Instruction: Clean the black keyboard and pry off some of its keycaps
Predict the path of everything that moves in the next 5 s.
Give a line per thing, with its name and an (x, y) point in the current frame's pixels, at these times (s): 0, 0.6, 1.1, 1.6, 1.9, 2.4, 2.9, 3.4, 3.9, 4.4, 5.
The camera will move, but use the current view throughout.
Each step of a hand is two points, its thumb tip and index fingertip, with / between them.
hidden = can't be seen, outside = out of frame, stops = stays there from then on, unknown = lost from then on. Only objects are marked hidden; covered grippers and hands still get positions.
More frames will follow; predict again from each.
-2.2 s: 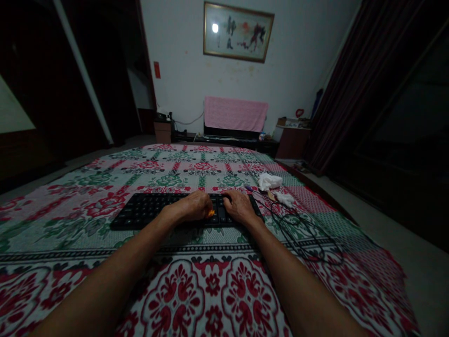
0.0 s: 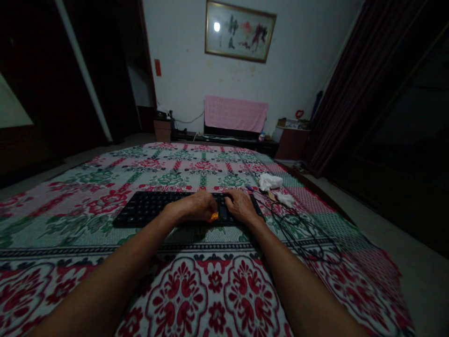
small orange cleaning cloth: (214, 216) (205, 209) (198, 211) (200, 204) (206, 200) (206, 197) (205, 193) (205, 192) (200, 191) (197, 193) (197, 193)
left hand: (206, 214)/(211, 218) (198, 210)/(204, 214) (192, 210)/(196, 214) (194, 204)/(198, 208) (200, 199)/(204, 204) (201, 196)/(204, 199) (200, 194)/(202, 197) (202, 194)/(204, 197) (192, 193)/(196, 196) stops

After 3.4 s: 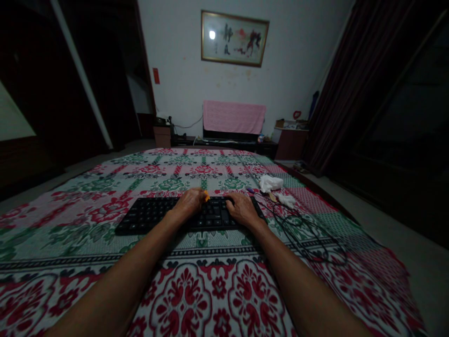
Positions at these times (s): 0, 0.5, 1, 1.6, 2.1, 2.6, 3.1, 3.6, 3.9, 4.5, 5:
small orange cleaning cloth: (206, 197) (201, 195) (197, 197) (198, 198) (194, 203) (196, 203) (186, 203) (190, 205) (194, 199) (188, 195) (201, 200)
left hand: (202, 198)/(205, 201) (193, 197)/(197, 200) (192, 197)/(196, 200) (193, 197)/(197, 200) (188, 202)/(191, 206) (192, 206)/(196, 207) (180, 202)/(187, 201) (189, 208)/(190, 208) (190, 203)/(197, 202) (186, 196)/(192, 194) (202, 201)/(202, 200)
right hand: (229, 201)/(225, 197) (229, 202)/(225, 198) (228, 202)/(225, 197) (228, 201)/(225, 197) (229, 201)/(225, 198) (228, 202)/(225, 198) (229, 201)/(227, 196) (226, 205)/(223, 199) (226, 205)/(223, 199) (225, 204)/(222, 199) (205, 206)/(200, 197)

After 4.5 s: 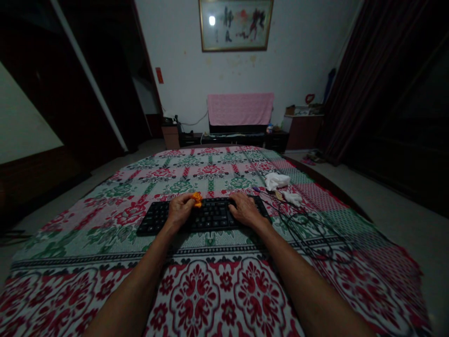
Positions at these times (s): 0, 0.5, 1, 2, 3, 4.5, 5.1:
small orange cleaning cloth: (196, 198) (207, 204) (212, 205) (251, 198) (207, 201) (205, 205) (213, 200)
left hand: (195, 200)/(199, 197) (209, 205)/(209, 203) (212, 207)/(214, 204) (166, 202)/(164, 202) (163, 203)/(167, 200) (168, 203)/(172, 200) (168, 203)/(172, 200)
right hand: (231, 205)/(228, 199) (211, 209)/(207, 201) (212, 206)/(212, 203) (255, 198)/(251, 197) (211, 200)/(206, 200) (211, 203)/(206, 207) (218, 199)/(212, 201)

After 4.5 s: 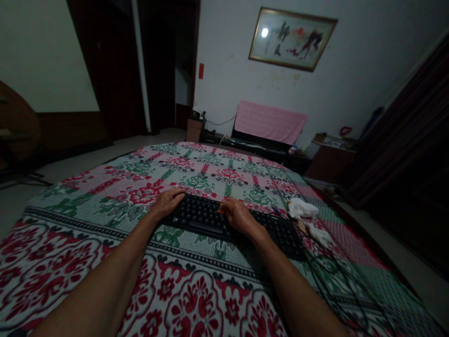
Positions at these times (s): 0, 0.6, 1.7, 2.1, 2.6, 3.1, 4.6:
small orange cleaning cloth: (221, 211) (230, 207) (229, 219) (221, 217) (220, 219) (220, 222) (209, 223)
left hand: (183, 195)/(187, 193) (184, 195)/(187, 193) (184, 196)/(186, 193) (185, 196)/(188, 194) (191, 198)/(194, 200) stops
right hand: (228, 210)/(221, 212) (236, 209)/(229, 208) (234, 218)/(227, 219) (226, 223)/(218, 223) (228, 223)/(220, 223) (227, 225)/(220, 227) (217, 228)/(208, 228)

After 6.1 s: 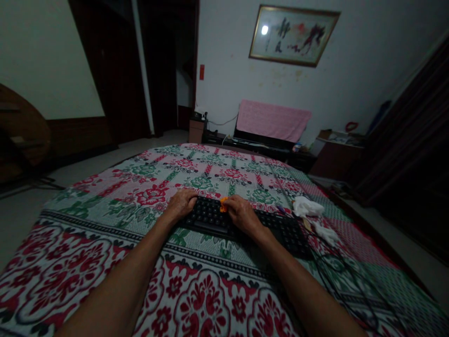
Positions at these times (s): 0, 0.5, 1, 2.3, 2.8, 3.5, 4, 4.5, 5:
small orange cleaning cloth: (223, 204) (228, 204) (221, 206) (215, 207) (212, 210) (213, 210) (213, 209) (217, 202) (229, 201)
right hand: (229, 209)/(221, 207) (232, 205)/(226, 204) (227, 206)/(222, 206) (220, 208)/(216, 205) (214, 212)/(215, 214) (218, 209)/(213, 208) (218, 209)/(213, 208) (221, 202)/(218, 203) (233, 202)/(227, 202)

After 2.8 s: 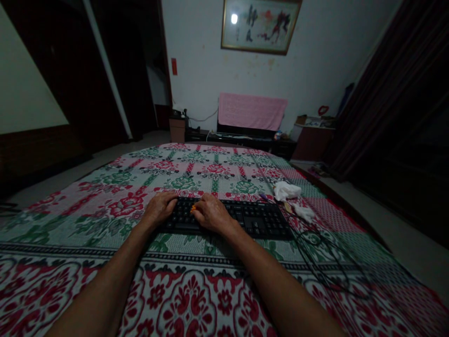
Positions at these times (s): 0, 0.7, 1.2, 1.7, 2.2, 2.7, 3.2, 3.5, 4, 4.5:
small orange cleaning cloth: (194, 210) (196, 209) (195, 209) (198, 200) (211, 198) (203, 196) (194, 196) (184, 195) (187, 199) (199, 200)
left hand: (175, 200)/(179, 198) (176, 201)/(179, 198) (175, 201)/(179, 198) (176, 201)/(180, 199) (175, 200)/(180, 197) (201, 196)/(205, 193) (198, 199)/(199, 194) (183, 196)/(190, 193) (184, 201)/(190, 200) (194, 200)/(201, 196)
right hand: (195, 211)/(198, 212) (200, 208)/(196, 208) (200, 208)/(196, 208) (202, 200)/(200, 202) (214, 198)/(209, 199) (205, 197)/(202, 195) (204, 205)/(192, 195) (215, 198)/(207, 193) (217, 232)/(217, 199) (217, 240)/(217, 201)

